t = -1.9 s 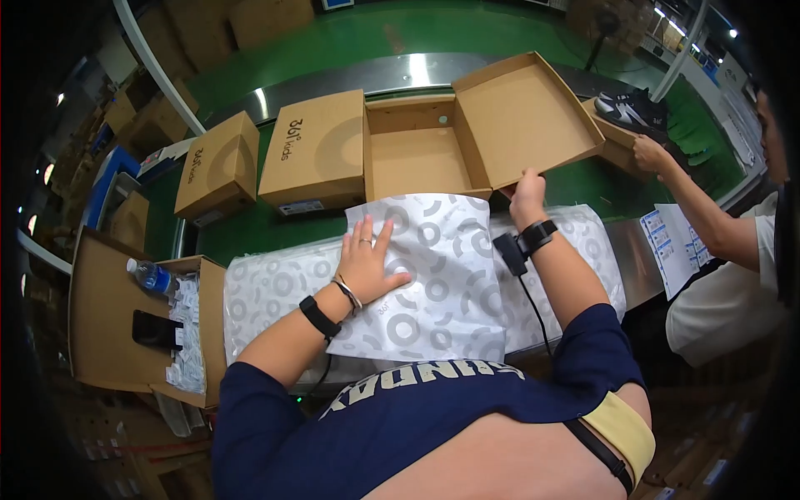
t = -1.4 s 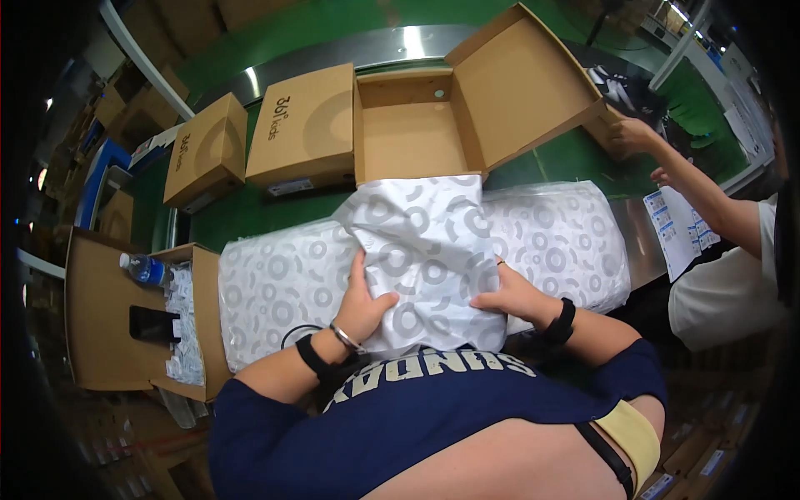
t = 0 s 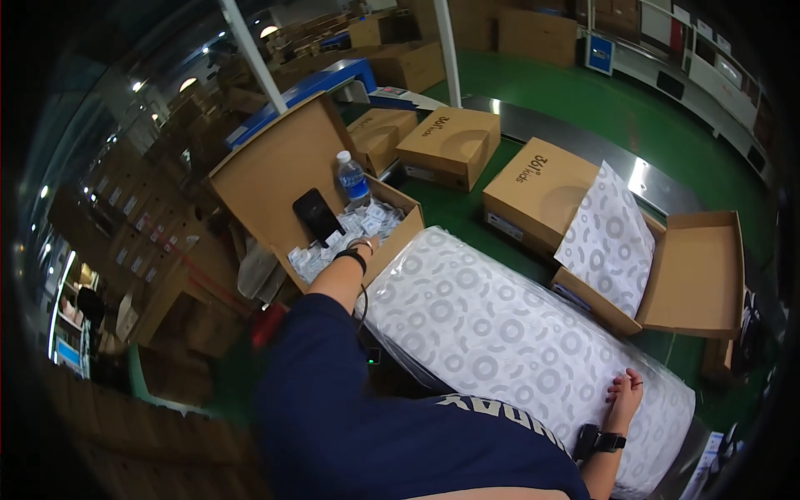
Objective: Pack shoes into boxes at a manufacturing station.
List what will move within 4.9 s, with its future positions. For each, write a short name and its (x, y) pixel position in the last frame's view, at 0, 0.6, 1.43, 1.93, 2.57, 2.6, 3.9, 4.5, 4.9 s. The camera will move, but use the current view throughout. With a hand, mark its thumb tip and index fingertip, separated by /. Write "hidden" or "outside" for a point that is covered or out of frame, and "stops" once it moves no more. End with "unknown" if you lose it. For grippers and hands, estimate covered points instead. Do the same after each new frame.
brown 361° kids shoebox: (625, 275) (625, 275) (625, 275) (616, 253) (608, 256) (608, 253) (580, 235) (578, 228) (578, 228)
brown 361° kids shoebox: hidden hidden hidden hidden hidden hidden (718, 320) (714, 338) (709, 338)
shoes wrapped in patterned tissue paper: (609, 244) (609, 244) (602, 239) (586, 227) hidden hidden hidden hidden hidden
left hand: (371, 241)/(368, 238) (362, 202)/(361, 203) (572, 241)/(566, 243) (571, 248)/(565, 254) (578, 235)/(567, 247) (579, 235)/(567, 245) (522, 263)/(537, 230) (535, 371)/(550, 349) (604, 422)/(615, 410)
right hand: (627, 372)/(628, 368) (627, 381)/(629, 374) (657, 350)/(669, 334) (635, 320)/(651, 288) (629, 327)/(638, 292) (626, 329)/(637, 295) (707, 349)/(707, 359) (677, 325)/(684, 338) (702, 272)/(707, 279)

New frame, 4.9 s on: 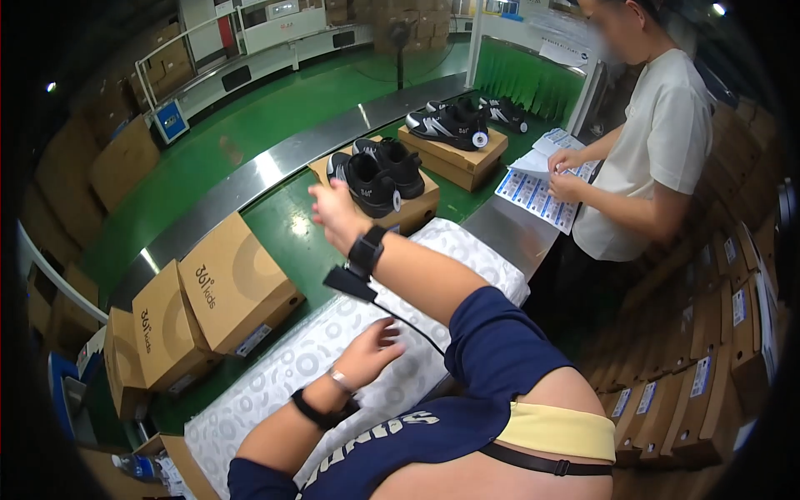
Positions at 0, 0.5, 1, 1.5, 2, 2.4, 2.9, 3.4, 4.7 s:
black and silver sneaker: (362, 182) (362, 182) (362, 182) (362, 182) (362, 182) (355, 186) (350, 254) (340, 363) hidden
patterned tissue paper sheet: hidden hidden hidden hidden hidden hidden hidden (299, 419) (360, 364)
left hand: (406, 348)/(403, 327) (478, 356)/(482, 360) (489, 323)/(494, 328) (471, 283)/(476, 291) (434, 251)/(437, 260) (404, 309)/(397, 298) (350, 316)/(303, 278) (245, 445)/(235, 449) (387, 361)/(393, 325)
right hand: (314, 187)/(331, 178) (335, 120)/(341, 113) (309, 125)/(312, 119) (305, 107)/(307, 101) (340, 84)/(335, 81) (364, 152)/(364, 142) (348, 218)/(337, 199) (314, 320)/(311, 311) (379, 235)/(393, 205)

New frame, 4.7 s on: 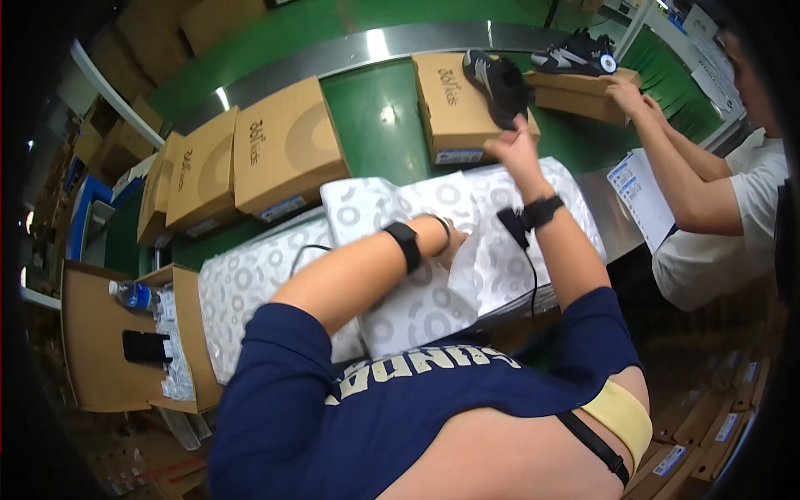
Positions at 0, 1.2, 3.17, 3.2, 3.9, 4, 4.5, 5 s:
brown 361° kids shoebox: (465, 110) (465, 110) (465, 110) (465, 110) (465, 110) (465, 110) (429, 99) (384, 125)
patterned tissue paper sheet: (406, 262) (386, 261) (407, 248) (402, 245) (400, 252) (405, 249) (405, 246) (406, 242)
left hand: (439, 272)/(460, 238) (382, 281)/(384, 241) (309, 179)/(306, 167) (311, 179)/(312, 174) (332, 225)/(302, 188) (348, 245)/(319, 196) (367, 270)/(340, 223) (362, 262)/(343, 217)
right hand: (487, 144)/(511, 122) (569, 246)/(568, 239) (430, 300)/(420, 296) (431, 308)/(420, 306) (448, 166)/(439, 142) (451, 172)/(442, 157) (454, 140)/(457, 95) (493, 139)/(495, 147)

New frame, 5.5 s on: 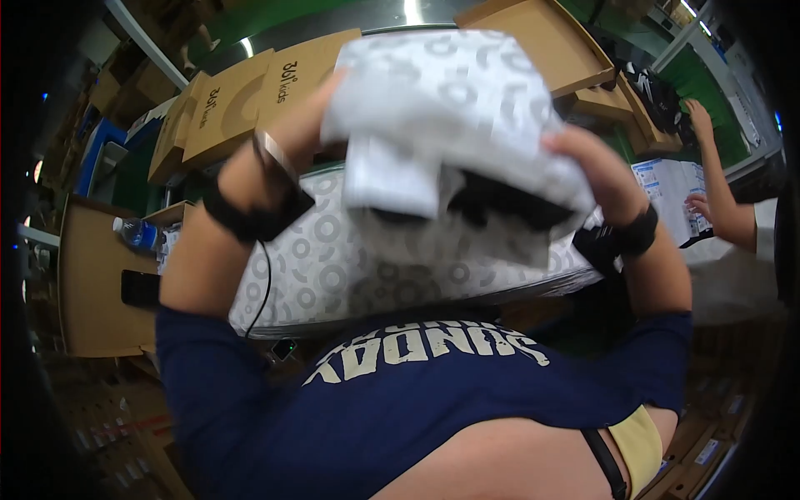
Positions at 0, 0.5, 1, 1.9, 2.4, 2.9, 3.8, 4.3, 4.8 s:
brown 361° kids shoebox: (525, 44) (525, 44) (450, 59) (421, 56) (226, 127) stops
brown 361° kids shoebox: (602, 102) (602, 102) (602, 102) (602, 102) (602, 102) (543, 78) (525, 81) stops
brown 361° kids shoebox: (228, 110) (228, 110) (228, 110) (246, 94) hidden hidden hidden hidden hidden
black and silver sneaker: (506, 200) (460, 74) hidden hidden hidden hidden hidden hidden hidden
patterned tissue paper sheet: (450, 131) (425, 55) hidden hidden hidden hidden hidden hidden hidden
black and silver sneaker: (574, 48) (574, 48) (574, 48) (574, 48) (574, 48) (574, 48) (498, 113) (429, 181) (390, 226)
left hand: (361, 94)/(380, 102) (378, 45)/(381, 51) (403, 81)/(397, 87) (219, 115)/(198, 125) (477, 111)/(487, 90) (461, 165)/(462, 152) (493, 51)/(496, 59) (289, 224)/(289, 228) (263, 285)/(234, 286)
right hand: (545, 141)/(513, 134) (480, 47)/(474, 53) (502, 140)/(499, 98) (500, 100)/(504, 89) (497, 86)/(530, 79) (519, 95)/(555, 91) (539, 95)/(532, 68) (457, 116)/(453, 110) (386, 164)/(390, 156)

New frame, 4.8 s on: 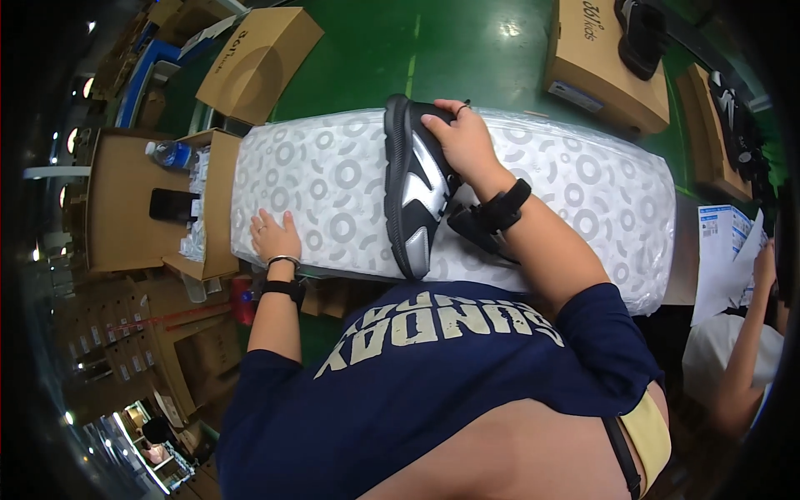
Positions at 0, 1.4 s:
patterned tissue paper sheet: (362, 194) (491, 172)
left hand: (286, 214)/(259, 211) (528, 238)/(565, 193)
right hand: (426, 117)/(436, 107) (636, 36)/(643, 31)

